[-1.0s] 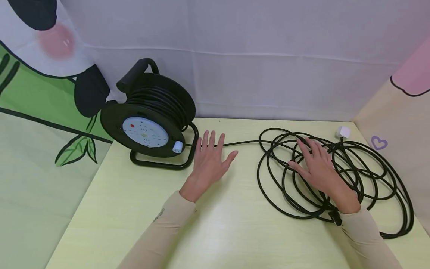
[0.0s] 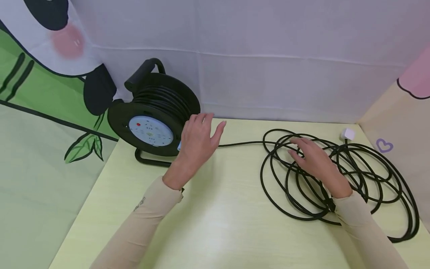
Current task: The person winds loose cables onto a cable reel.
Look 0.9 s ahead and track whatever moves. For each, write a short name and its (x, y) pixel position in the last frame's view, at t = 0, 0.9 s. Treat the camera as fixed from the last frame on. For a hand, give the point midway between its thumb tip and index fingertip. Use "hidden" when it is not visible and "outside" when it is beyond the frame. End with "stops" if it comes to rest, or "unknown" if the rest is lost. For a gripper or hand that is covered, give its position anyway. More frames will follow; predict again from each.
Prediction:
left hand: (213, 120) (183, 93)
right hand: (283, 146) (270, 142)

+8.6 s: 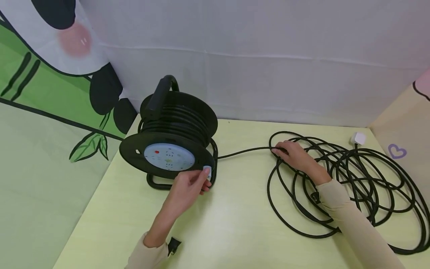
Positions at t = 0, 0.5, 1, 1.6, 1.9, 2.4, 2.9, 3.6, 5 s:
left hand: (204, 177) (202, 180) (196, 182) (190, 183) (188, 183) (183, 183) (175, 181) (165, 180) (136, 169)
right hand: (267, 151) (266, 153) (267, 153) (272, 147) (275, 144) (281, 144) (303, 139) (320, 145) (315, 168)

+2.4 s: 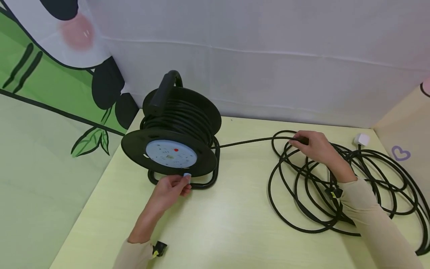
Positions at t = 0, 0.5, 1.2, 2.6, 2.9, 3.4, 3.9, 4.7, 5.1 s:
loose black cable with white plug: (349, 188) (345, 187) (342, 187) (345, 187) (344, 187) (342, 187) (339, 185) stops
left hand: (185, 180) (176, 179) (167, 177) (138, 165) (130, 161) (126, 151) (132, 144) (150, 139) (156, 139)
right hand: (284, 143) (307, 139) (324, 145) (318, 169) (314, 171) (305, 172) (297, 171) (286, 172) (284, 171)

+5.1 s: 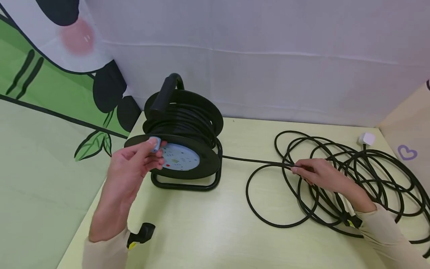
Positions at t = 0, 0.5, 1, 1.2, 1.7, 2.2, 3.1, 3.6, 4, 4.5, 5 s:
loose black cable with white plug: (341, 187) (341, 187) (341, 186) (341, 186) (340, 186) (343, 186) (352, 186) (352, 186) (352, 186) (353, 186) (348, 185)
left hand: (156, 143) (173, 146) (184, 149) (186, 150) (190, 154) (207, 160) (213, 177) (198, 182) (182, 182) (160, 176) (145, 167)
right hand: (287, 172) (286, 171) (285, 163) (286, 159) (286, 158) (294, 163) (307, 174) (309, 177) (311, 180) (316, 183) (344, 185)

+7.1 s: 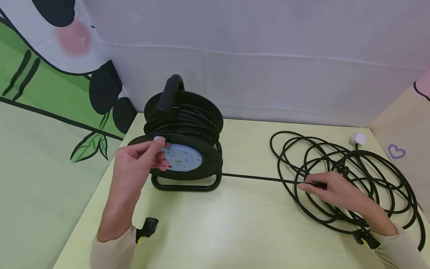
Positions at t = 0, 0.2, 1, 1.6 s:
left hand: (161, 142) (166, 143) (205, 159) (214, 173)
right hand: (297, 189) (291, 189) (269, 179) (307, 167)

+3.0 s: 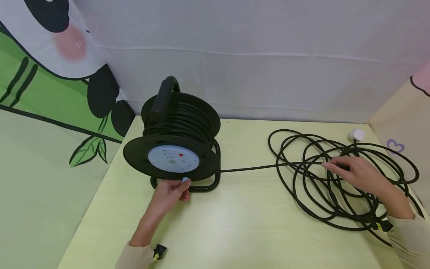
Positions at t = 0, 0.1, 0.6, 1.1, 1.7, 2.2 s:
left hand: (185, 185) (181, 185) (169, 182) (150, 175) (131, 161) (133, 153)
right hand: (319, 166) (317, 167) (304, 168) (288, 171) (264, 175) (306, 169)

